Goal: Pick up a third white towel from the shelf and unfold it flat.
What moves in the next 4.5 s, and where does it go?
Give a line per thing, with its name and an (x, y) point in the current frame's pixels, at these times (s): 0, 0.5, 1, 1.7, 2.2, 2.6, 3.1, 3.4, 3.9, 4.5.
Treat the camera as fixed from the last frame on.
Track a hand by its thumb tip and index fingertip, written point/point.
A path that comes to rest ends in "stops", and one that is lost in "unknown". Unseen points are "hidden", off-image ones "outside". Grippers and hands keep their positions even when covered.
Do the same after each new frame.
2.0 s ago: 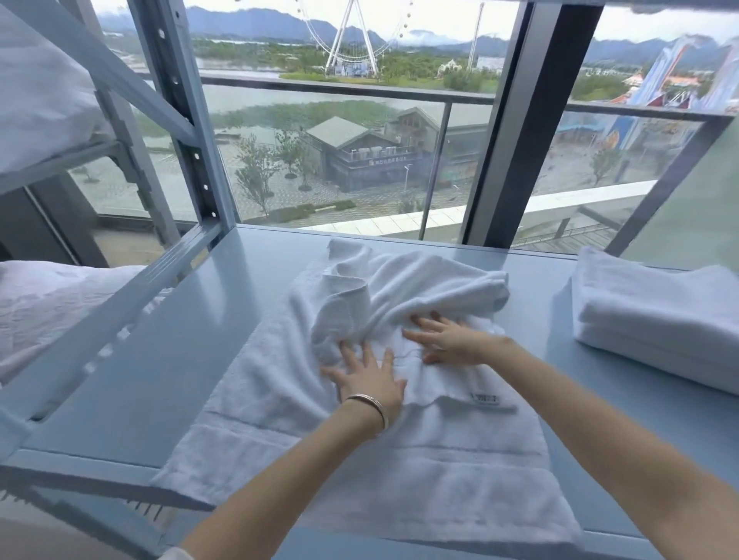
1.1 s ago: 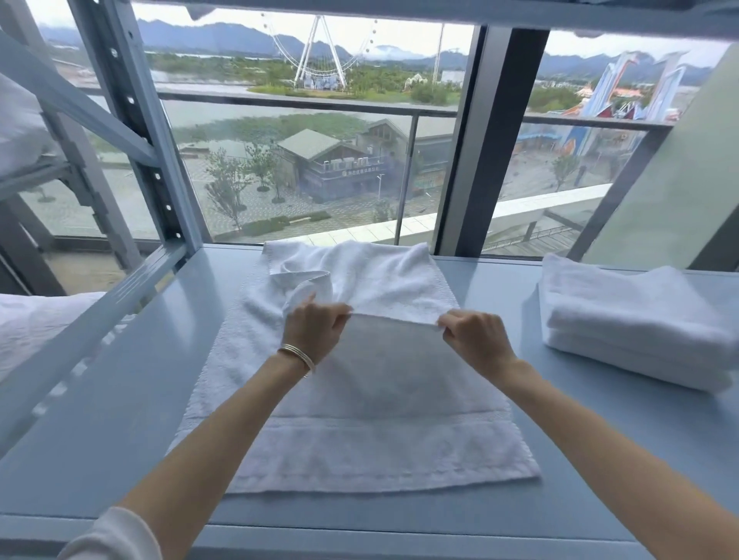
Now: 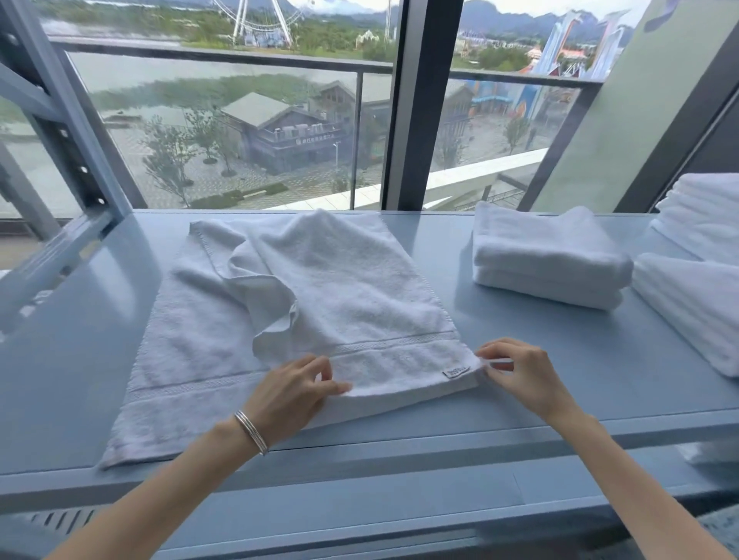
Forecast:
white towel: (300, 329) (294, 328) (291, 326) (285, 328) (297, 318) (229, 318) (232, 308) (231, 307) (240, 308) (240, 306)
left hand: (323, 389)/(349, 390) (309, 368)/(326, 369) (290, 334)/(285, 321) (136, 403)/(108, 416) (209, 373)/(218, 365) (265, 458)/(251, 422) (290, 366)/(290, 335) (308, 352)/(306, 355) (354, 336)/(350, 347) (252, 389)/(272, 368)
right hand: (487, 371)/(475, 362) (443, 376)/(435, 365) (336, 359)/(325, 342) (206, 405)/(204, 395) (257, 393)/(266, 373) (279, 337)/(267, 338) (372, 312)/(348, 308) (384, 360)/(369, 338) (420, 319)/(418, 323) (382, 343)/(375, 341)

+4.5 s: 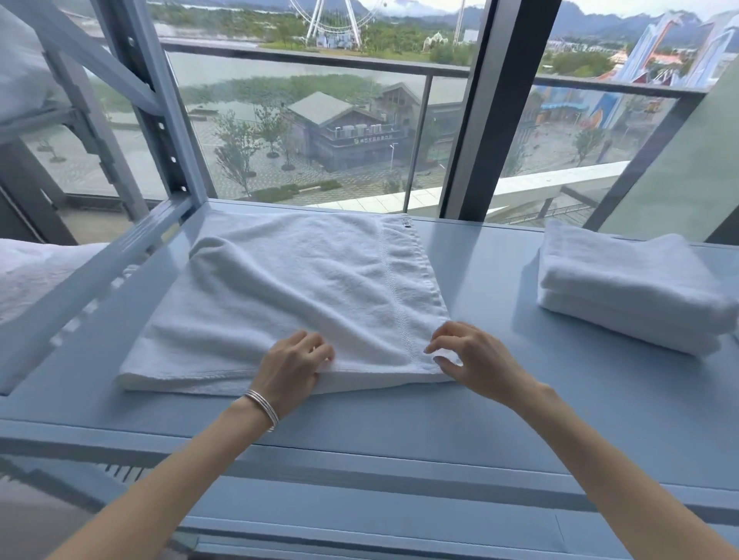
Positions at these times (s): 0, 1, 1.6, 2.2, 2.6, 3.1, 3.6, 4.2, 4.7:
white towel: (300, 303) (275, 315) (331, 350) (369, 351) (323, 347) (327, 350) (333, 341) (331, 340) (320, 347)
left hand: (303, 384)/(324, 367) (154, 395)/(165, 391) (329, 426)/(334, 376) (359, 347)/(378, 321) (322, 360)/(319, 326) (275, 284)/(277, 267) (310, 267)/(311, 252) (314, 252)/(310, 238) (303, 310)/(304, 285)
right hand: (436, 358)/(428, 354) (242, 383)/(258, 359) (342, 363)/(358, 336) (404, 370)/(411, 336) (378, 322)/(371, 303) (392, 293)/(396, 276) (376, 272)/(379, 259) (364, 256)/(367, 244) (341, 311)/(349, 290)

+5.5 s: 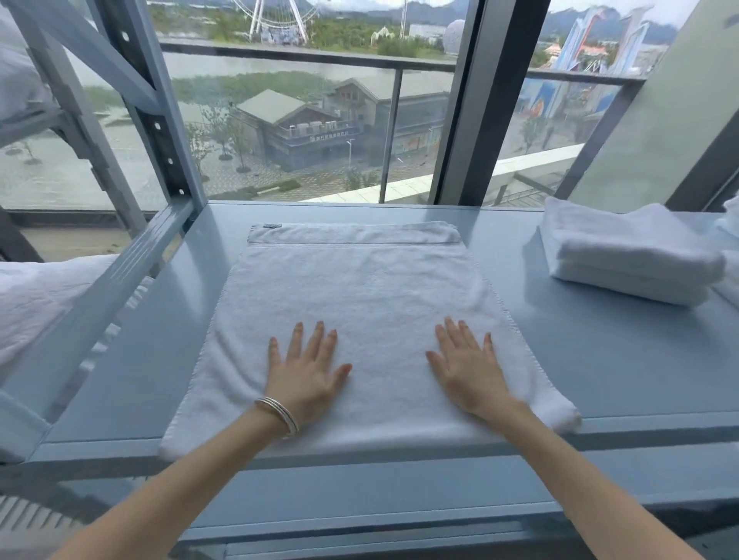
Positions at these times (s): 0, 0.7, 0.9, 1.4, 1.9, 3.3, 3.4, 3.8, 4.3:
white towel: (364, 335) (365, 333) (358, 327) (369, 342) (366, 337) (377, 338) (377, 339) (370, 344) (376, 352)
left hand: (350, 357)/(330, 322) (346, 310)/(337, 285) (343, 292)/(334, 271) (347, 277)/(345, 259) (345, 277)/(343, 259) (285, 285)/(300, 279) (274, 295)/(292, 289) (243, 318)/(255, 319) (218, 360)/(234, 344)
right hand: (428, 347)/(437, 318) (370, 317)/(370, 292) (385, 291)/(387, 272) (386, 258)/(387, 256) (366, 249)/(366, 230) (461, 293)/(445, 281) (483, 306)/(464, 295) (518, 337)/(501, 321) (536, 350)/(524, 344)

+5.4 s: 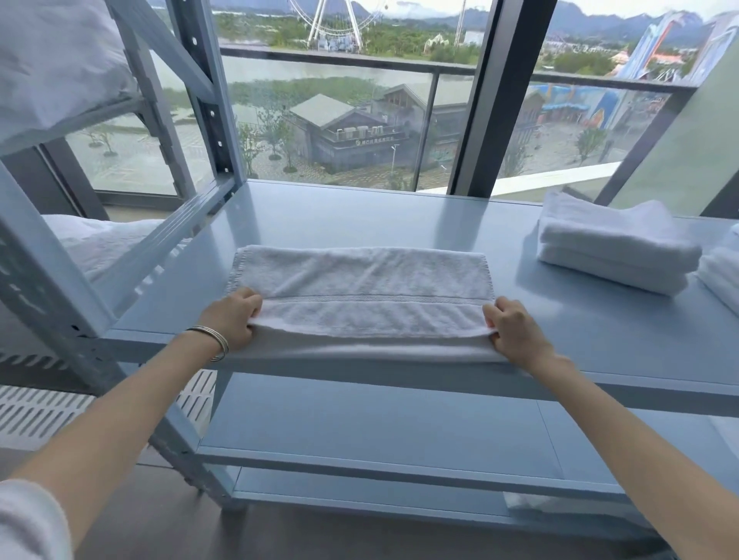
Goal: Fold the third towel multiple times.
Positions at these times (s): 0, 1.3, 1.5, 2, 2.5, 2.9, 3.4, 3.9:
white towel: (364, 303) (366, 287) (368, 287) (371, 288) (370, 287) (354, 288) (363, 295) (381, 295)
left hand: (242, 324)/(251, 316) (365, 260)/(365, 243) (360, 255)/(367, 240) (334, 249)/(331, 230) (306, 258)/(308, 240) (318, 283)/(308, 259) (370, 314)/(359, 285) (361, 275)/(364, 255)
right hand: (506, 334)/(498, 330) (366, 254)/(369, 231) (368, 254)/(376, 236) (421, 257)/(434, 243) (435, 279)/(448, 263) (386, 268)/(391, 256) (388, 285)/(396, 266) (397, 283)/(402, 263)

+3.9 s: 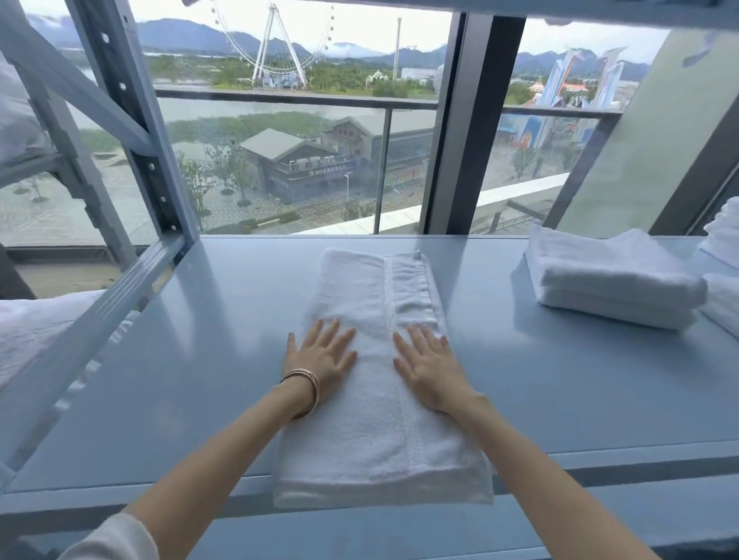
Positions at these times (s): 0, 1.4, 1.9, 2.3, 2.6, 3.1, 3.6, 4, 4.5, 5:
white towel: (379, 372) (393, 390) (419, 449) (406, 390) (392, 381) (388, 348) (382, 332) (385, 325) (408, 335) (567, 372)
left hand: (353, 350)/(353, 324) (333, 511)/(366, 492) (372, 497)/(377, 462) (356, 350)/(345, 346) (341, 354)/(327, 317) (344, 298)/(339, 274) (353, 308)/(343, 283) (377, 364)/(370, 323) (367, 382)/(393, 354) (534, 402)/(569, 363)
right hand: (397, 356)/(398, 329) (451, 497)/(430, 489) (472, 488)/(463, 463) (451, 343)/(467, 337) (427, 343)/(434, 326) (423, 304)/(445, 274) (412, 320)/(421, 301) (404, 358)/(418, 335) (462, 408)/(442, 364) (623, 405)/(630, 371)

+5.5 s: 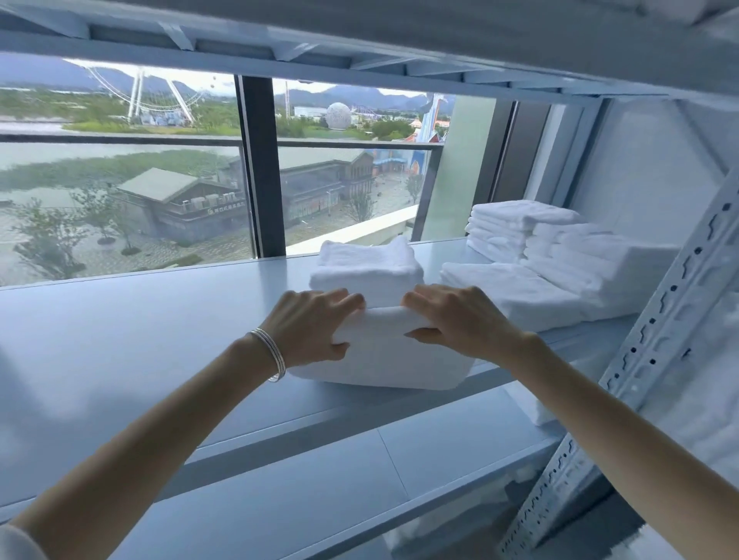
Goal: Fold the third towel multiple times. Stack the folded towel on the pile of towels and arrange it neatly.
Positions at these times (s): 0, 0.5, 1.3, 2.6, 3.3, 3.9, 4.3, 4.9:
white towel: (383, 344) (388, 312) (368, 205) (370, 249) (376, 267) (420, 300) (431, 300) (425, 298)
small pile of folded white towels: (367, 271) (367, 271) (367, 271) (370, 288) (376, 313) (430, 353) (437, 356) (431, 358)
left hand: (336, 353)/(349, 312) (358, 287)/(373, 258) (328, 247)/(348, 231) (336, 302)/(314, 256) (340, 322)/(318, 277) (406, 359)/(360, 336) (414, 348)/(366, 325) (426, 382)/(427, 320)
right hand: (411, 334)/(417, 307) (417, 291)/(409, 263) (417, 250)/(396, 230) (398, 303)/(412, 258) (415, 322)/(421, 284) (465, 368)/(480, 309) (481, 355)/(490, 306) (469, 386)/(454, 318)

